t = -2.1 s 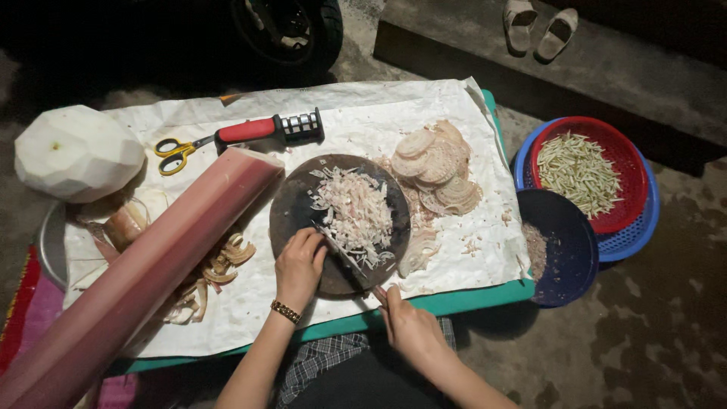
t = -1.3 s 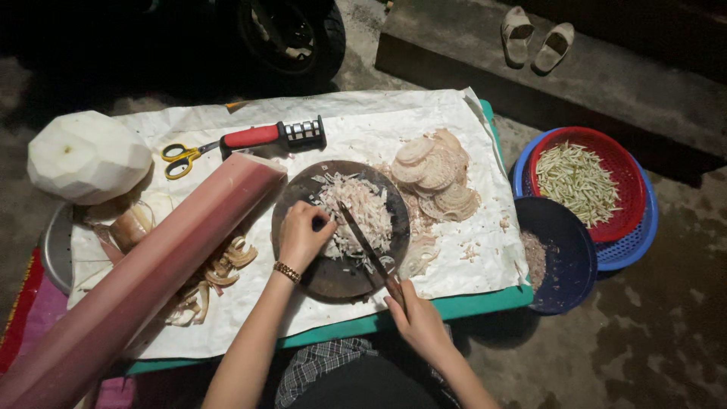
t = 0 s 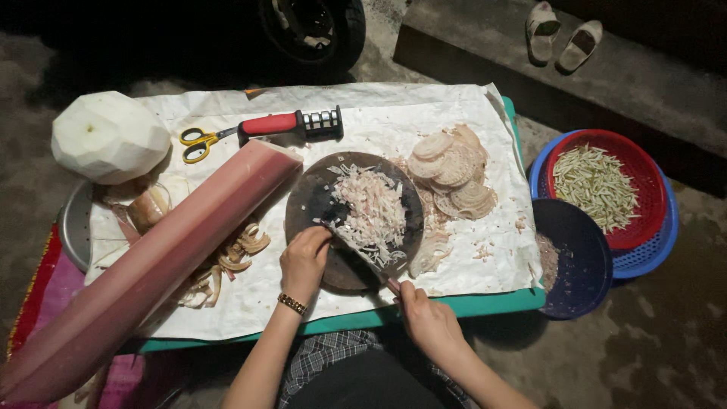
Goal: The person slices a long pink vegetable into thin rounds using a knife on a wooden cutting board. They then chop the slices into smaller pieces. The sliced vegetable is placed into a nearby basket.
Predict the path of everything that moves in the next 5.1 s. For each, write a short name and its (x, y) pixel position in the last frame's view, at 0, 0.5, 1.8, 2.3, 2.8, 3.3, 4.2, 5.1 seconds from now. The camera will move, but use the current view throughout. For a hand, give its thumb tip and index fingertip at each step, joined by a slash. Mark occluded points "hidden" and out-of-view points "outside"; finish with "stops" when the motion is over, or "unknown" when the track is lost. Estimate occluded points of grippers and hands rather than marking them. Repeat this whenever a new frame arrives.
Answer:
kitchen knife with wooden handle: (365, 260) (364, 251) (359, 264) (360, 266) (339, 277) (365, 237) (423, 261) (468, 274)
left hand: (325, 242)/(327, 233) (333, 243)/(333, 236) (330, 247)/(331, 238) (328, 247)/(328, 238) (296, 244)/(296, 237) (314, 241)/(310, 227) (359, 217)/(365, 192) (411, 244)/(412, 240)
right hand: (406, 303)/(410, 295) (382, 291)/(392, 281) (383, 298)/(391, 287) (384, 305)/(393, 294) (372, 315)/(380, 298) (391, 267)/(405, 258) (446, 310)/(461, 292) (465, 328)/(472, 322)

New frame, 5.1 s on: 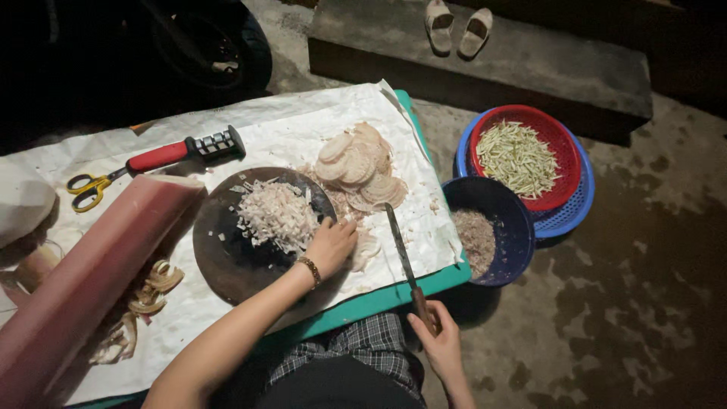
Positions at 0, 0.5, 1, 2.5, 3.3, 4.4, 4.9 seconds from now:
kitchen knife with wooden handle: (406, 262) (405, 258) (409, 262) (328, 273) (303, 261) (298, 265) (297, 264)
small stack of pale vegetable slices: (359, 247) (362, 246) (368, 239) (207, 243) (235, 241) stops
left hand: (347, 245)/(349, 240) (344, 292)/(372, 222) (356, 261)/(368, 205) (224, 241)/(217, 241) (248, 250)/(240, 239) (248, 242)/(244, 234) (246, 241)/(243, 233)
right hand: (411, 316)/(418, 309) (411, 314)/(418, 306) (413, 316)/(419, 308) (372, 287)/(371, 272) (334, 295)/(329, 264) (338, 310)/(312, 267) (335, 304)/(314, 267)

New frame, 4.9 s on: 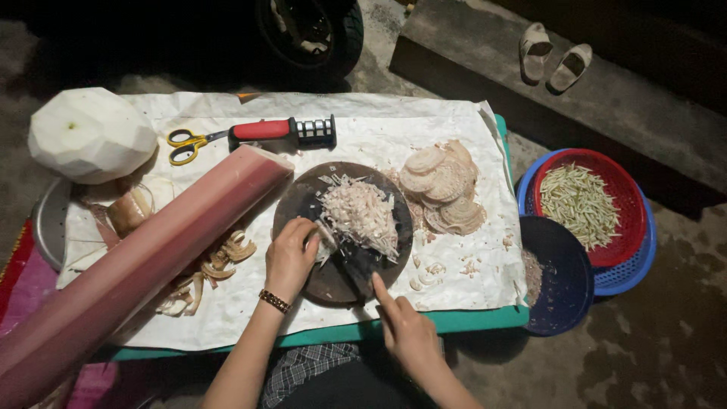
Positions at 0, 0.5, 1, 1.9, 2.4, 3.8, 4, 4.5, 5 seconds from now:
kitchen knife with wooden handle: (358, 269) (345, 252) (366, 263) (356, 273) (358, 276) (348, 271) (347, 263) (354, 278) (357, 279)
left hand: (316, 236)/(314, 227) (326, 254)/(314, 232) (330, 249)/(325, 239) (324, 247)/(325, 236) (322, 248)/(320, 237) (321, 257)/(318, 248) (317, 258)/(318, 248) (315, 257)/(317, 247) (310, 253)/(311, 244)
right hand: (385, 318)/(377, 277) (367, 299)/(362, 264) (388, 312)/(387, 277) (391, 328)/(375, 283) (390, 334)/(379, 291) (388, 336)/(370, 290) (378, 311)/(369, 276) (386, 340)/(371, 294) (391, 338)/(379, 295)

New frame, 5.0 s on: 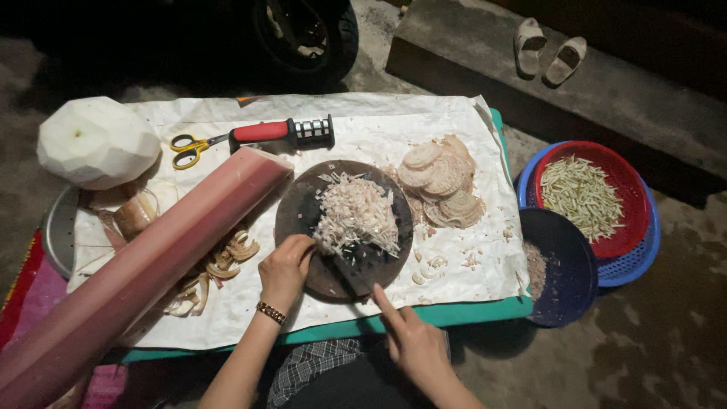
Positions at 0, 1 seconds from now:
kitchen knife with wooden handle: (357, 275) (339, 269)
right hand: (392, 332)/(379, 289) (370, 322)/(357, 280)

